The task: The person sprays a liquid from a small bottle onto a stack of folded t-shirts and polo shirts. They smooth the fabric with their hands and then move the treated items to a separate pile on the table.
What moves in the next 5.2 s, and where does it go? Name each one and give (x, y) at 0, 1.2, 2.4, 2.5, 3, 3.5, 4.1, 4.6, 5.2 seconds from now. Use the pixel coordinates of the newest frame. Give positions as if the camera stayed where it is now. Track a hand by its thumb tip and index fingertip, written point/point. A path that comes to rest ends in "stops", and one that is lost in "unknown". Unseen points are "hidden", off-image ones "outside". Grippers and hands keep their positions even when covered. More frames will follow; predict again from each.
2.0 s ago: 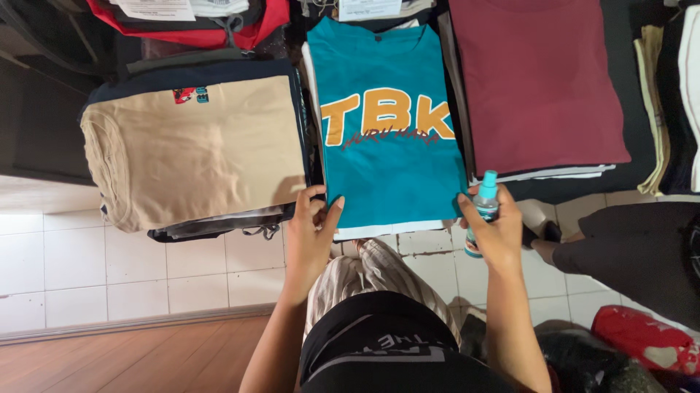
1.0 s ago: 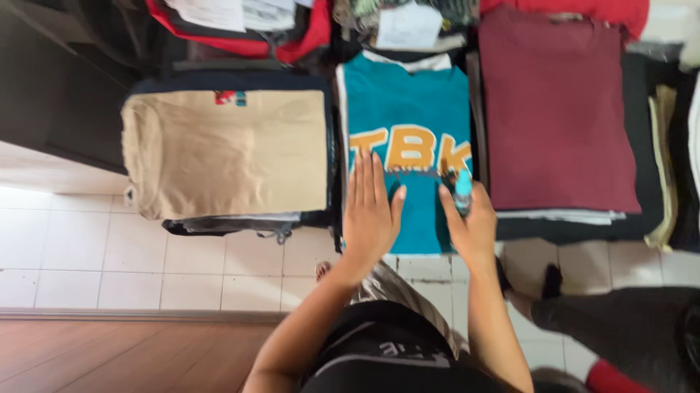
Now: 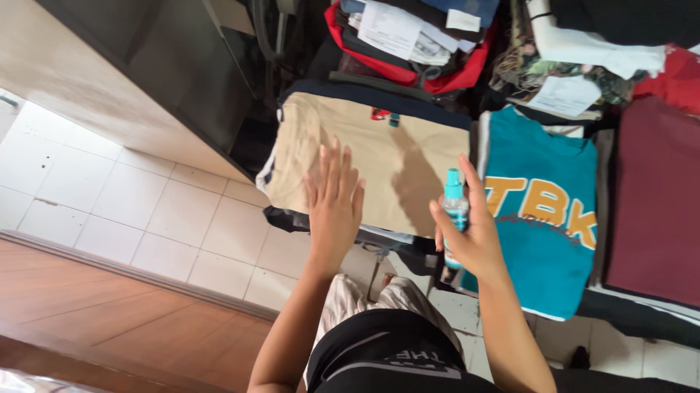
small spray bottle with turquoise cap: (455, 215) (354, 146) (429, 188) (428, 192) (452, 206) (449, 192) (460, 208) (447, 144) (500, 157)
left hand: (364, 184)/(348, 151) (279, 159)/(270, 130) (329, 163)/(322, 133) (330, 165)/(324, 134) (339, 173)/(333, 143) (337, 177)/(332, 147) (332, 178)/(326, 148) (343, 186)/(339, 157) (401, 234)/(415, 231)
right hand: (440, 207)/(465, 159) (348, 148)/(342, 119) (416, 182)/(432, 158) (413, 184)/(430, 159) (478, 171)/(447, 190) (430, 170)/(434, 187) (438, 190)/(450, 202) (427, 130)/(438, 133) (481, 126)/(478, 139)

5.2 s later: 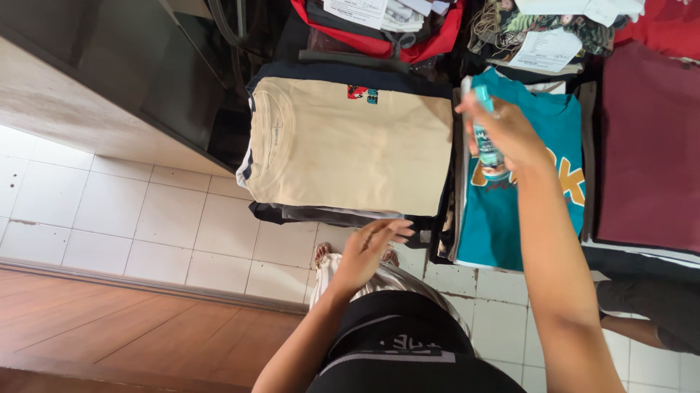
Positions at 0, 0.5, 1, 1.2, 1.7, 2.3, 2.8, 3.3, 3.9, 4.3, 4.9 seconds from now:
small spray bottle with turquoise cap: (487, 136) (455, 131) (495, 162) (561, 165) (699, 195) (577, 237) (588, 172) (589, 235) (585, 257) (607, 256) (564, 238)
beige t-shirt with small logo: (350, 147) (341, 152) (387, 157) (461, 152) (677, 121) (508, 162) (510, 161) (528, 169) (520, 186) (520, 169) (520, 169)
left hand: (392, 226)/(406, 221) (406, 227)/(417, 218) (407, 217)/(389, 198) (451, 196)/(417, 165) (577, 92)/(569, 57) (460, 181)/(441, 160) (475, 138)/(462, 113) (476, 200)/(460, 200) (468, 237)/(451, 230) (524, 208)/(522, 171) (497, 199)/(488, 161)
right hand: (465, 106)/(462, 119) (425, 112)/(435, 112) (492, 121)/(486, 120) (577, 120)/(570, 118) outside (558, 209)/(550, 211) (568, 152)/(563, 149) (566, 212)/(574, 196) (558, 237)/(569, 231) (588, 238)/(612, 225) (616, 195)/(568, 216)

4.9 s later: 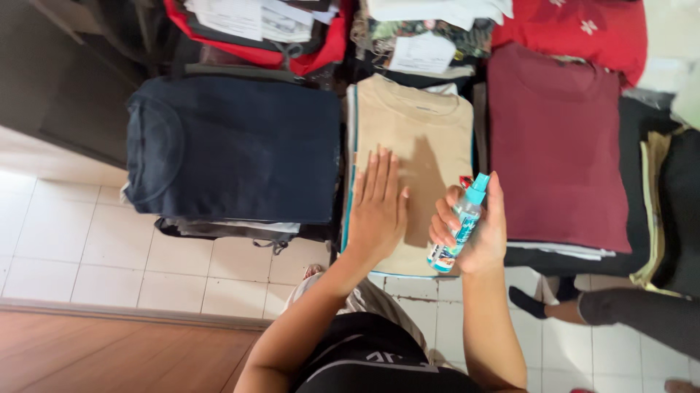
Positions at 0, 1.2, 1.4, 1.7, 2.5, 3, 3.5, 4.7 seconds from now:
small spray bottle with turquoise cap: (459, 224) (261, 128) (261, 112) (300, 106) (283, 167) (348, 178) (363, 130) (335, 224)
navy t-shirt: (233, 151) (233, 151) (233, 151) (233, 151) (233, 151) (233, 151) (250, 140) (198, 197)
left hand: (402, 193)/(389, 157) (176, 172)/(157, 138) (174, 170)/(158, 137) (177, 169)/(160, 136) (174, 157)/(154, 123) (187, 166)/(175, 135) (278, 220)/(293, 210) (243, 248)/(206, 239)
right hand: (502, 178)/(458, 202) (228, 117)/(261, 138) (231, 102)/(262, 123) (270, 93)/(298, 106) (258, 151)/(286, 167) (325, 165)/(350, 176) (331, 117)/(353, 121) (297, 212)/(310, 215)

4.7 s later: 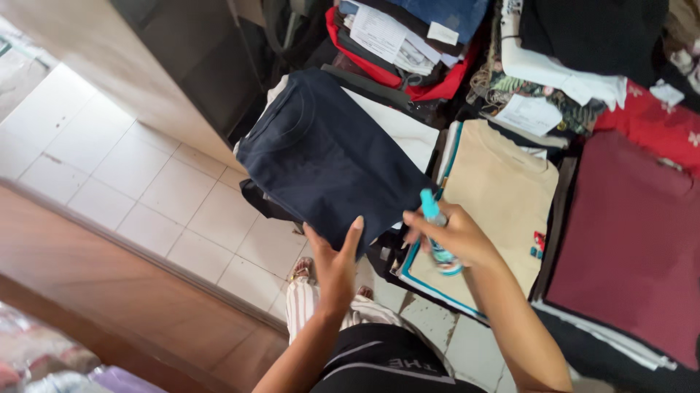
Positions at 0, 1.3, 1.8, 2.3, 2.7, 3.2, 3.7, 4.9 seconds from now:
small spray bottle with turquoise cap: (440, 235) (673, 201) (651, 275) (616, 321) (569, 322) (605, 318) (524, 278) (412, 153)
navy t-shirt: (328, 164) (541, 190) (587, 191) (562, 218) (543, 220) (545, 206) stops
left hand: (360, 221)/(324, 201) (463, 136)/(475, 121) (520, 161)/(521, 139) (498, 222)/(480, 209) (480, 232)/(465, 223) (547, 235)/(543, 197) (456, 245)/(450, 212) (317, 145)/(310, 116)
right hand: (411, 211)/(418, 218) (646, 188)/(643, 168) (643, 243)/(637, 240) (595, 291)/(603, 284) (560, 296)/(568, 295) (591, 294)/(613, 280) (553, 243)/(520, 244) (393, 137)/(403, 157)

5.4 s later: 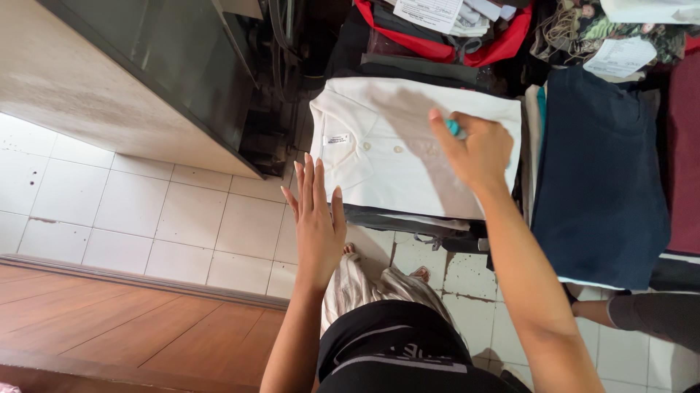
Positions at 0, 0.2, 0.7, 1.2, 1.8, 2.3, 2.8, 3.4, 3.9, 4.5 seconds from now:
small spray bottle with turquoise cap: (455, 130) (517, 126) (527, 189) (493, 204) (521, 195) (541, 172) (530, 190) (674, 268) (654, 251) (666, 205)
white polo shirt: (413, 147) (413, 147) (413, 147) (413, 147) (413, 147) (422, 147) (424, 158) (674, 138) (567, 156) (591, 167)
left hand: (339, 192)/(318, 161) (343, 192)/(324, 161) (366, 188)/(355, 155) (378, 191)/(366, 156) (390, 200)/(388, 168) (418, 231)/(421, 228) (433, 224)/(397, 203) (586, 210)/(591, 152) (520, 199)/(497, 178) (554, 168)/(535, 147)
right hand: (435, 116)/(450, 131) (497, 107)/(497, 130) (507, 167)/(517, 174) (483, 183)/(482, 210) (504, 173)/(509, 179) (512, 152)/(516, 153) (519, 162)/(518, 149) (686, 236)/(686, 227) (640, 225)/(632, 211) (644, 193)/(635, 177)

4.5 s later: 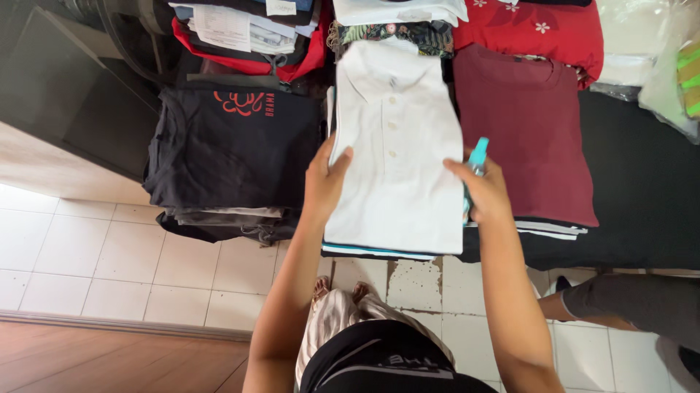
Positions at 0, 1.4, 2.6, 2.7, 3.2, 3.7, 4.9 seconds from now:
small spray bottle with turquoise cap: (475, 172) (488, 222) (273, 159) (265, 147) (287, 122) (277, 177) (307, 196)
left hand: (348, 151)/(339, 136) (350, 196)/(348, 166) (200, 190)/(185, 164) (193, 185)/(176, 159) (190, 175)/(176, 146) (181, 169)/(174, 139) (179, 181)/(175, 152)
right hand: (446, 163)/(452, 152) (464, 205)/(491, 184) (250, 147)/(273, 172) (240, 137)/(269, 156) (265, 110)/(291, 128) (257, 159)/(280, 174) (290, 174)/(307, 200)

